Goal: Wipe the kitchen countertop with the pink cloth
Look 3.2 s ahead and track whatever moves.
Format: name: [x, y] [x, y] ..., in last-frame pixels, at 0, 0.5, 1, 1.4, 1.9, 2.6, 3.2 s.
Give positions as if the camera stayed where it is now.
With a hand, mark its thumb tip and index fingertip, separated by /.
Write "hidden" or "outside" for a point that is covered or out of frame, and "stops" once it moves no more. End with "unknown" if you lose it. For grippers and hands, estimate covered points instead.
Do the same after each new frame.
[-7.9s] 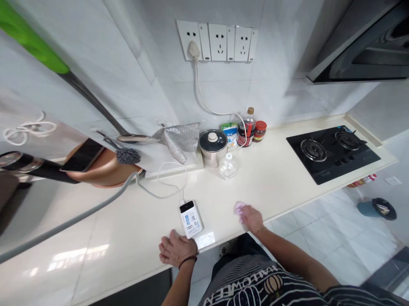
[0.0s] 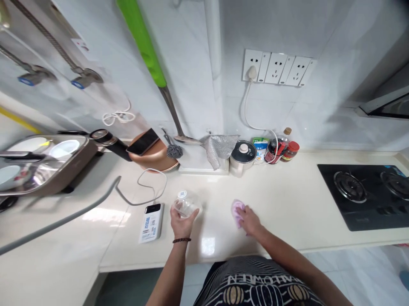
pink cloth: [238, 212] [239, 217] [223, 201] [209, 189] [219, 189] [220, 224] hidden
left hand: [197, 208]/[179, 201] [218, 231]/[216, 219] [235, 206]/[236, 194] [221, 184]/[215, 178] [229, 190]/[228, 181] [225, 232]/[232, 224] unknown
right hand: [242, 220]/[238, 209] [264, 216]/[264, 208] [286, 232]/[290, 220] [289, 235]/[290, 223] stops

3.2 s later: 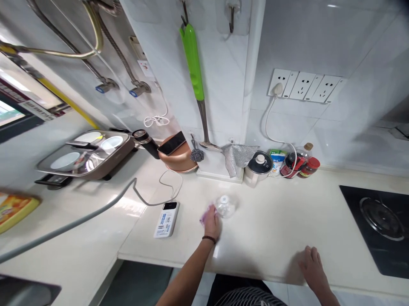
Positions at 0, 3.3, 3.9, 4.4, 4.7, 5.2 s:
pink cloth: hidden [193, 225] [188, 240] [189, 239] [213, 229] [219, 204]
clear plastic bottle: [225, 206] [225, 206] [252, 202] [250, 226] [273, 218] [314, 224]
right hand: [301, 261]/[302, 248] [273, 239]/[286, 221] [249, 214]/[254, 193] [255, 238]/[247, 219] [273, 229]/[276, 209] [305, 226]/[323, 222]

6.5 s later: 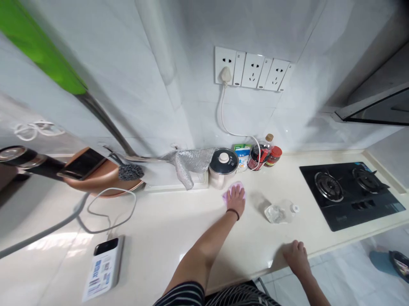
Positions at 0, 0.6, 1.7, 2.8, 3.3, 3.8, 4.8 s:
pink cloth: [233, 192] [246, 187] [247, 230] [219, 212] [151, 238] [242, 237] [255, 246]
left hand: [244, 199]/[244, 189] [256, 195]/[257, 186] [257, 242]/[259, 226] [228, 220]/[230, 206] [164, 235]/[161, 223] [253, 249]/[255, 231] [267, 261]/[267, 242]

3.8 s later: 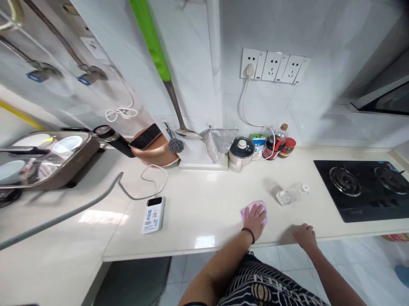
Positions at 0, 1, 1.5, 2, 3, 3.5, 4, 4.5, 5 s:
pink cloth: [254, 213] [265, 222] [202, 202] [204, 219] [234, 220] [214, 189] [270, 212] [259, 167] [270, 187]
clear plastic bottle: [292, 194] [292, 194] [292, 194] [291, 196] [290, 199] [299, 199] stops
left hand: [263, 223]/[266, 210] [276, 234]/[277, 221] [213, 202]/[210, 194] [214, 223]/[214, 212] [243, 227]/[245, 216] [224, 190]/[222, 182] [277, 222]/[282, 214] [266, 172]/[269, 165] [279, 198]/[283, 190]

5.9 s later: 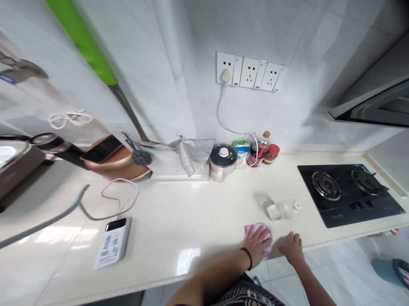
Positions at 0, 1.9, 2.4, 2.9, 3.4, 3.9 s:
pink cloth: [258, 237] [194, 247] [159, 240] [183, 200] [214, 203] [168, 207]
left hand: [266, 249]/[271, 235] [206, 250]/[198, 234] [173, 233]/[165, 222] [194, 196]/[188, 188] [223, 209]/[224, 198] [181, 205]/[175, 196]

